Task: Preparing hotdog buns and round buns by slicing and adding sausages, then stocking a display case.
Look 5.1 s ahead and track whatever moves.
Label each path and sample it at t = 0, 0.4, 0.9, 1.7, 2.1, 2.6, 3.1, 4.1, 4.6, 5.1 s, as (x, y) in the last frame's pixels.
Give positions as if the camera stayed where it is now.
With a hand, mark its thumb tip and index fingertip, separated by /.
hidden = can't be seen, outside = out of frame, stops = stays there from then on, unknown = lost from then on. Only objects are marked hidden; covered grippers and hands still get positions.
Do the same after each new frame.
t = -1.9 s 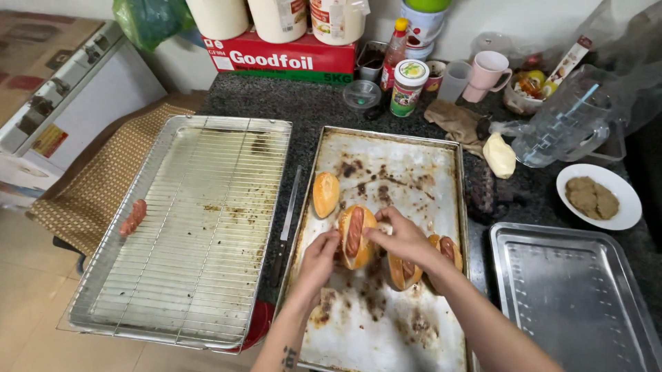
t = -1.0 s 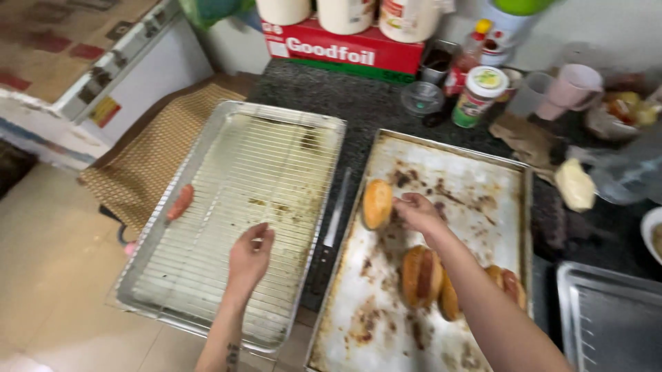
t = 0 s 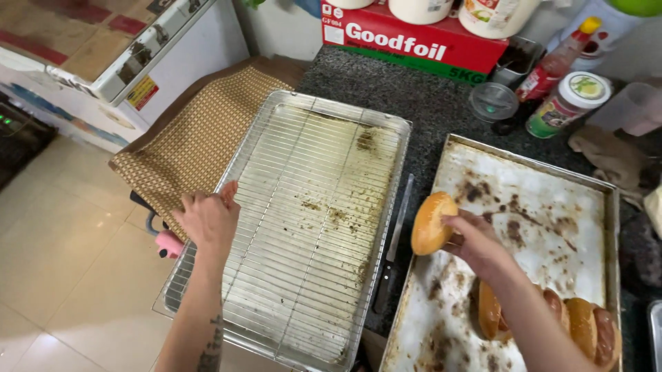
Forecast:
split hotdog bun: (433, 223) (412, 259) (480, 305) (516, 315) (482, 304) (468, 309) (483, 331) stops
scored sausage: (227, 194) (373, 250) (482, 305) (515, 307) (477, 300) (470, 306) (485, 327) stops
lightly stained baking sheet: (512, 274) (512, 274) (512, 274) (512, 274) (512, 274) (512, 274) (512, 274) (516, 313) outside outside
left hand: (231, 196)/(219, 207) (364, 263)/(366, 271) (474, 318)/(466, 303) (508, 325)/(499, 306) (463, 298)/(448, 281) (450, 306)/(435, 284) (431, 336)/(420, 300) (383, 354)/(370, 361) unknown
right hand: (443, 219)/(449, 213) (421, 259)/(420, 240) (484, 309)/(476, 272) (513, 308)/(504, 272) (492, 293)/(489, 275) (492, 290)/(490, 286) outside outside outside unknown

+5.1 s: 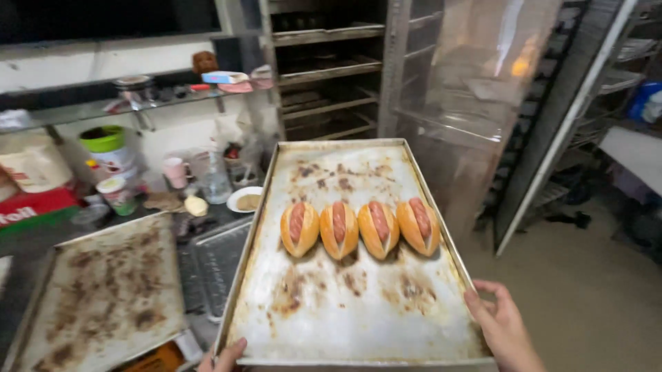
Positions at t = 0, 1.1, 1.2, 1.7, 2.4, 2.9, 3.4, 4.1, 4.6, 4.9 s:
lightly stained baking sheet: (349, 238) (361, 149) (359, 135) (342, 104) (329, 99) (329, 98) hidden hidden hidden hidden
left hand: (245, 345)/(247, 333) (309, 234)/(302, 226) (314, 212)/(309, 205) (302, 139)/(303, 138) (295, 105)/(292, 122) (306, 146)/(307, 153) (129, 363)/(132, 363) outside outside outside
right hand: (468, 291)/(470, 288) (446, 146)/(442, 151) (437, 135)/(433, 139) (394, 109)/(387, 111) (369, 96)/(369, 108) (337, 121)/(334, 132) (192, 209)/(193, 216) outside outside outside

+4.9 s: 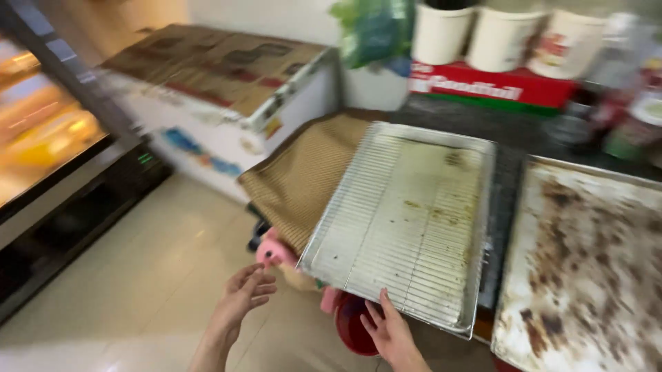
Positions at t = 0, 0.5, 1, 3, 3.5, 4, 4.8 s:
deep metal tray with wire rack: (405, 219) (445, 254) (498, 303) hidden hidden hidden hidden
left hand: (257, 272)/(264, 268) (335, 202)/(360, 224) (389, 247)/(404, 251) unknown
right hand: (383, 292)/(377, 289) (482, 329)/(464, 325) outside unknown

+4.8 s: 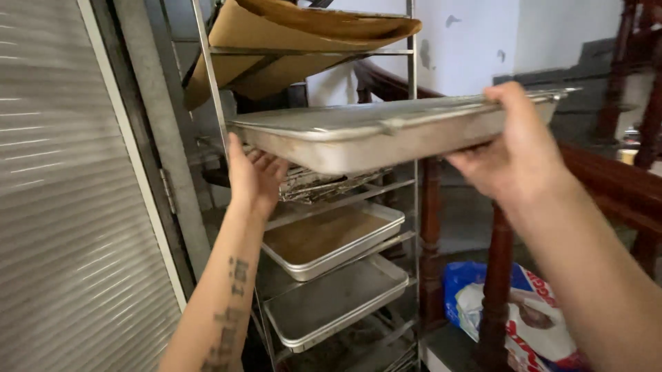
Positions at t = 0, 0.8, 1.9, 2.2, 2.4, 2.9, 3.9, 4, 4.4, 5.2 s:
deep metal tray with wire rack: (383, 126) (365, 103) (367, 140) hidden hidden hidden hidden hidden hidden hidden
left hand: (232, 137)/(264, 142) (322, 169)/(323, 140) (343, 326)/(320, 275) outside unknown
right hand: (486, 95)/(488, 107) (371, 143)/(384, 112) (314, 277)/(289, 279) unknown

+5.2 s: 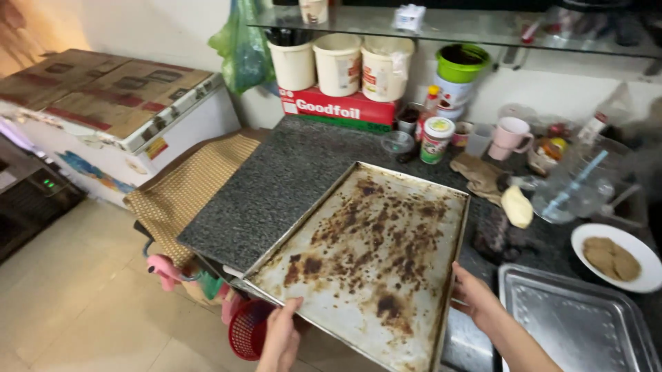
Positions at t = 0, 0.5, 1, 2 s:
heavily stained baking sheet: (367, 253) (262, 222) (245, 201) (219, 247)
left hand: (296, 303)/(302, 300) (193, 280)/(201, 276) (193, 256)/(201, 256) outside
right hand: (457, 266)/(442, 277) (338, 224)/(328, 235) (315, 217)/(312, 224) outside

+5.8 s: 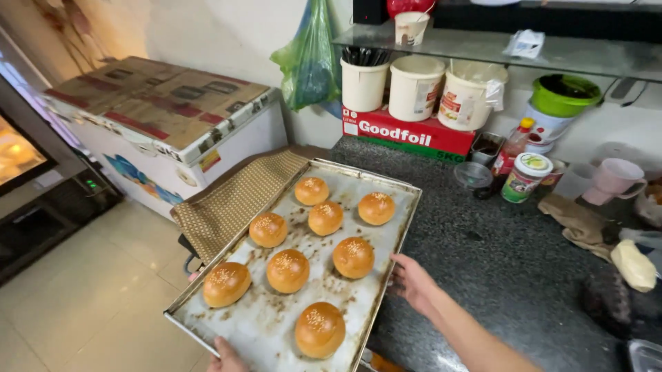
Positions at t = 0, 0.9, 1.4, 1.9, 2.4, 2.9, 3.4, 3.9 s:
paper-lined baking tray of round buns: (305, 258) (315, 250) (319, 246) stops
round sesame bun: (320, 329) (320, 329) (327, 298) (318, 290) stops
round sesame bun: (225, 283) (225, 283) (225, 283) (225, 283) (248, 260) (253, 265) (257, 271) (257, 271)
round sesame bun: (288, 271) (288, 271) (288, 271) (288, 271) (297, 253) (306, 257) stops
round sesame bun: (353, 257) (353, 257) (353, 257) (353, 257) (353, 257) (353, 257) (359, 244) (352, 252)
round sesame bun: (268, 229) (268, 229) (268, 229) (268, 229) (268, 229) (268, 229) (287, 224) (283, 236)
left hand: (218, 335)/(232, 343) (245, 316)/(254, 343) (301, 291)/(299, 295) (268, 282)/(271, 283) (230, 245)/(232, 250) (231, 236)/(230, 241) (280, 201)/(278, 206) (289, 200)/(281, 200)
right hand: (391, 257)/(387, 260) (383, 240)/(381, 240) (339, 262)/(341, 266) (322, 253)/(327, 262) (302, 227)/(308, 237) (307, 221)/(314, 230) (363, 214)/(372, 229) (374, 217)/(375, 231)

